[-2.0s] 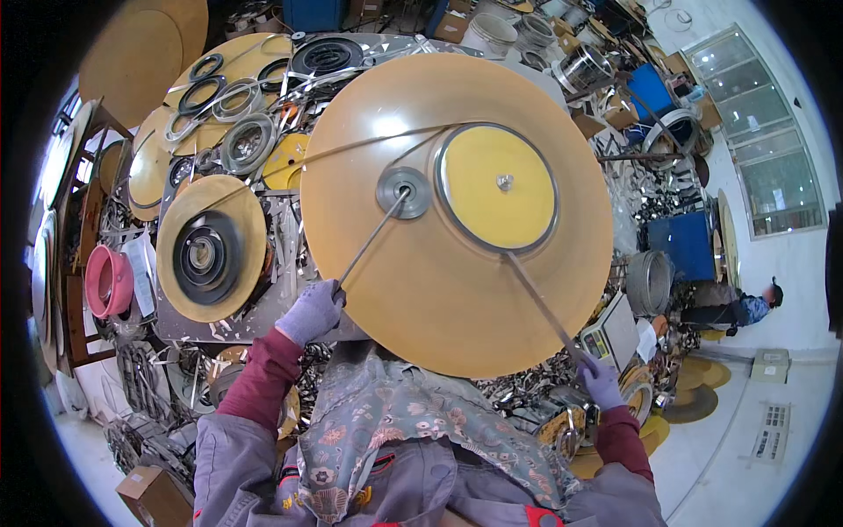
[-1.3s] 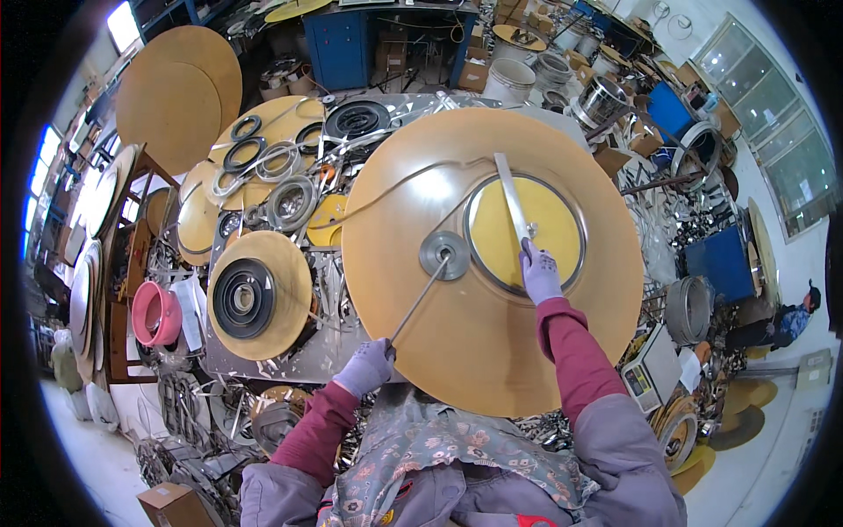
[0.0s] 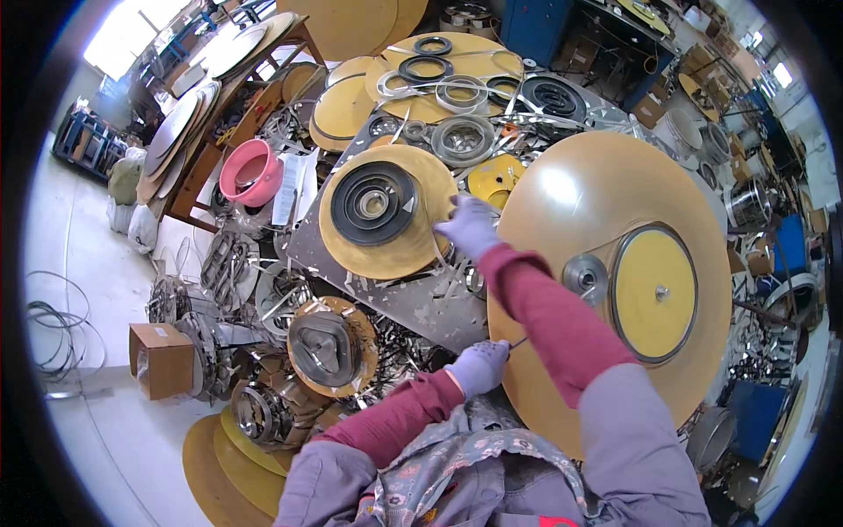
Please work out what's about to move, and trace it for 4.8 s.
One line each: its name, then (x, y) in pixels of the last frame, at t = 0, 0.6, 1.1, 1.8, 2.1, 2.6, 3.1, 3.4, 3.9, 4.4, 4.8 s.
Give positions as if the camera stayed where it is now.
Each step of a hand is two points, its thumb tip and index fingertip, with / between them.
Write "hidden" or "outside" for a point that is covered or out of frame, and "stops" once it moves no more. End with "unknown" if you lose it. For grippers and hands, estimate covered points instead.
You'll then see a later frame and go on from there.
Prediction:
flat metal bar: hidden (554, 162) (710, 344) (615, 363) (625, 354) (661, 263) stops
thin metal rod: (522, 340) (540, 314) (541, 326) (531, 308) (537, 315) (541, 331) (534, 290) (543, 288) (546, 291) stops
small silver strip coil: (585, 279) (581, 275) (585, 294) (578, 279) (583, 285) (586, 303) (577, 258) (583, 259) (586, 263) stops
dark metal strip coil: (374, 203) (443, 194) (418, 213) stops
left hand: (501, 362)/(501, 356) (494, 359)/(489, 356) (494, 362)/(490, 359) (480, 342)/(481, 335) (489, 349)/(484, 346) (493, 364)/(488, 360) (490, 332)/(484, 329) (497, 331)/(488, 331) stops
right hand: (442, 223)/(453, 210) (593, 182)/(587, 178) (698, 390)/(700, 388) (620, 428)/(615, 415) (629, 344)/(625, 334) (652, 313)/(657, 306) (654, 312)/(658, 305) (655, 314)/(663, 311) stops

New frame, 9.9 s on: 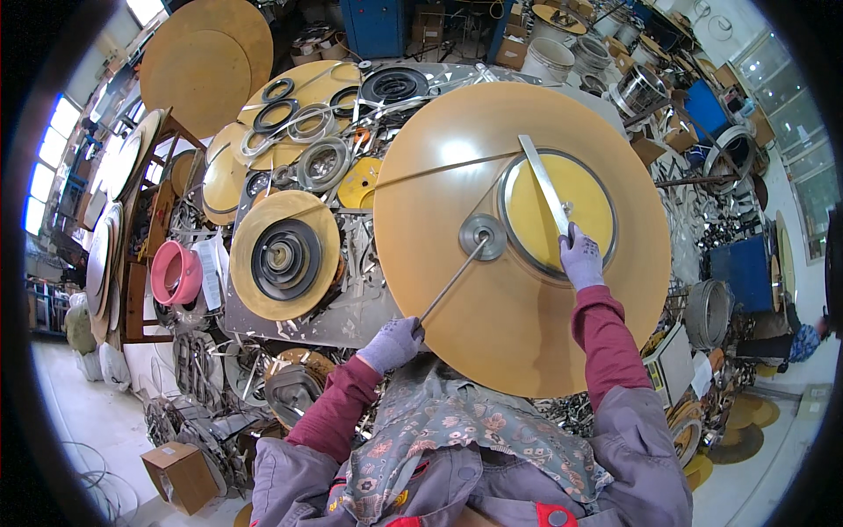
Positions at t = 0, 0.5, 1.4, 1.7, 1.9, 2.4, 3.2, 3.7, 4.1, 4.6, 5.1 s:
flat metal bar: (545, 187) (545, 187) (544, 188) (544, 189) (544, 189) (544, 189) (542, 201) (535, 211) (537, 210) (661, 124) (494, 252)
right hand: (563, 238)/(574, 226) (563, 238)/(573, 229) (563, 239)/(574, 228) (563, 239)/(573, 228) (563, 240)/(574, 228) (563, 241)/(574, 228) (565, 257)/(575, 241) (562, 268)/(572, 248) (569, 262)/(574, 246) (675, 162)/(674, 158) (573, 278)/(558, 273)

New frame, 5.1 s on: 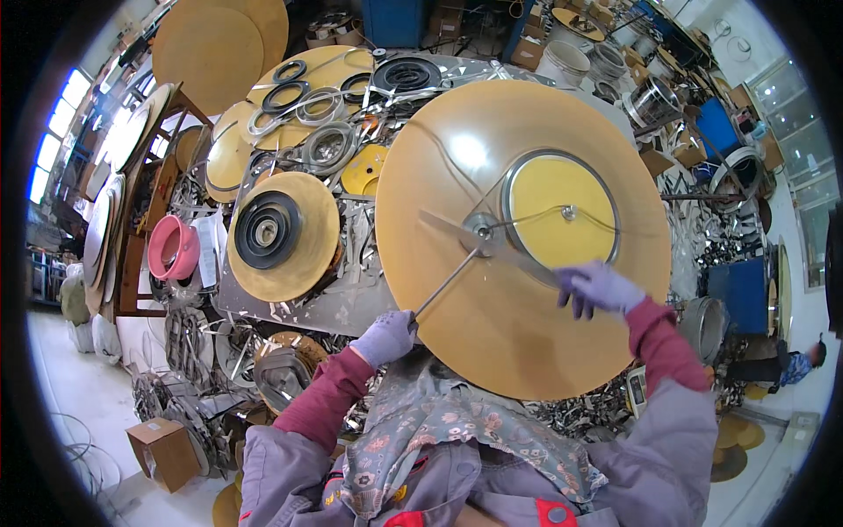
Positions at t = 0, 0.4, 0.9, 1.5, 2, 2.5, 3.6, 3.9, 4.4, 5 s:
flat metal bar: (494, 249) (672, 225) (445, 227) (237, 247) (358, 146) (612, 152) (519, 139) (410, 89) (335, 103) (281, 182)
thin metal rod: (447, 282) (448, 287) (455, 287) (460, 317) (469, 299) (459, 289) (460, 279) (460, 278) (458, 264) (455, 326)
dark metal strip coil: (267, 231) (267, 231) (267, 231) (286, 235) (302, 237) (282, 240) (282, 240) (282, 240) (282, 240) (290, 242)
left hand: (416, 327)/(411, 327) (418, 339)/(410, 341) (431, 334)/(426, 333) (451, 346)/(451, 342) (440, 352)/(437, 347) (424, 339)/(418, 339) (425, 331)/(420, 332) (429, 329)/(426, 329) (427, 318)/(425, 317) (439, 356)/(436, 349)
right hand: (572, 282)/(557, 276) (683, 246)/(679, 242) (513, 203)/(499, 201) (242, 230)/(241, 233) (398, 146)/(391, 143) (630, 164)/(628, 148) (502, 159)/(492, 147) (382, 152)/(385, 147) (398, 98)/(387, 76) (286, 175)/(279, 176)

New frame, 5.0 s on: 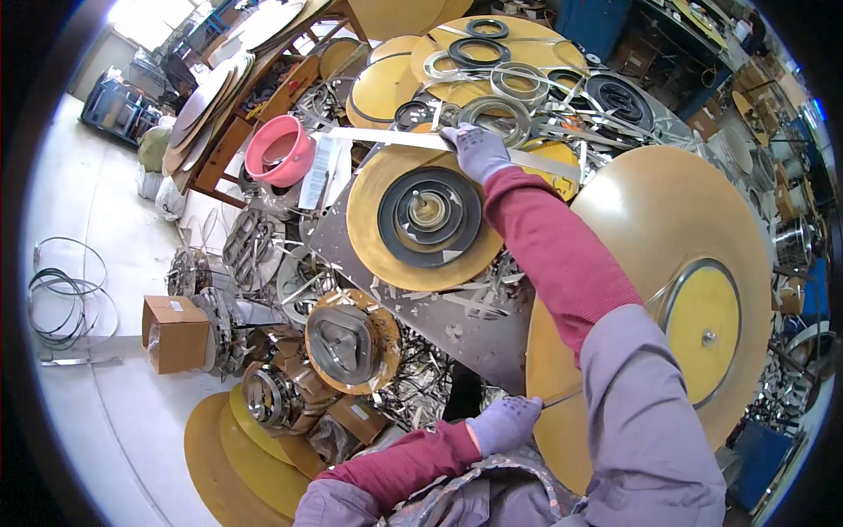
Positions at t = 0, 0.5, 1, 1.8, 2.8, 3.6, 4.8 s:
flat metal bar: (448, 144) (756, 258) (784, 418) (700, 403) (710, 291) stops
thin metal rod: (562, 398) (582, 369) (581, 325) (582, 342) (586, 342) (584, 352) (584, 366)
small silver strip coil: (637, 320) (635, 333) (631, 298) (633, 318) (636, 314) (636, 327) (634, 339)
dark metal strip coil: (429, 216) (424, 224) (452, 230) stops
left hand: (530, 420)/(531, 410) (523, 401)/(517, 396) (523, 360)/(515, 355) (523, 374)/(518, 369) (529, 378)/(521, 374) (525, 383)/(518, 378) (524, 396)/(517, 390)
right hand: (458, 140)/(448, 136) (756, 268)/(759, 249) (778, 422)/(784, 411) (676, 436)/(682, 428) (697, 344)/(700, 339) (691, 348)/(698, 340) (692, 349)/(698, 341)

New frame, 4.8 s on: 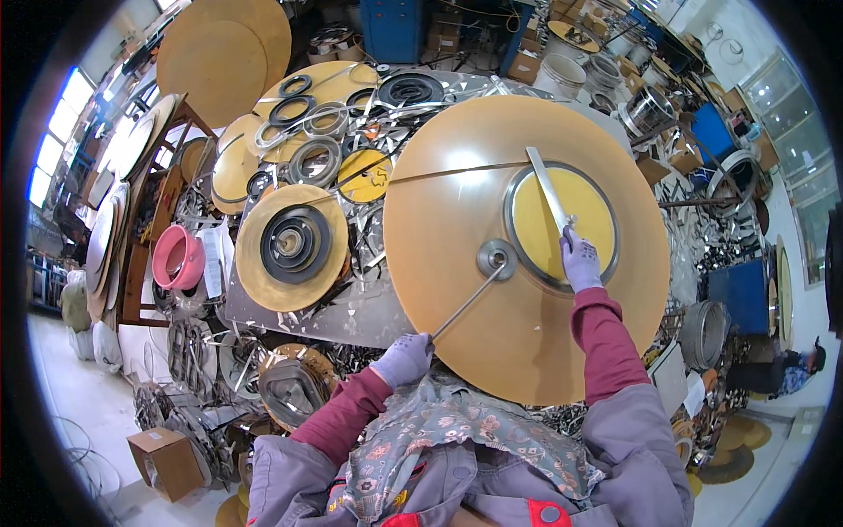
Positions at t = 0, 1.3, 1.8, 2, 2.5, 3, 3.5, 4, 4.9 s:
flat metal bar: (549, 194) (544, 196) (541, 196) (539, 196) (540, 199) (540, 199) (534, 201) (537, 204) (529, 228)
thin metal rod: (468, 302) (472, 308) (477, 310) (474, 309) (471, 306) (474, 311) (474, 313) (471, 304) (464, 281)
small silver strip coil: (497, 260) (499, 263) (502, 266) (500, 266) (498, 264) (502, 268) (504, 270) (494, 260) (491, 239)
left hand: (432, 349)/(426, 349) (440, 354)/(434, 354) (445, 357)/(436, 358) (444, 359)/(436, 359) (438, 356)/(432, 357) (440, 358)/(434, 359) (443, 360)/(436, 360) (441, 353)/(435, 355) (435, 329)/(428, 329)
right hand: (564, 241)/(567, 232) (561, 243)/(564, 232) (558, 245)/(562, 233) (558, 246)/(561, 233) (558, 247)/(567, 236) (558, 248)/(566, 237) (555, 251)/(565, 239) (557, 254)/(566, 241) (558, 283)/(565, 265)

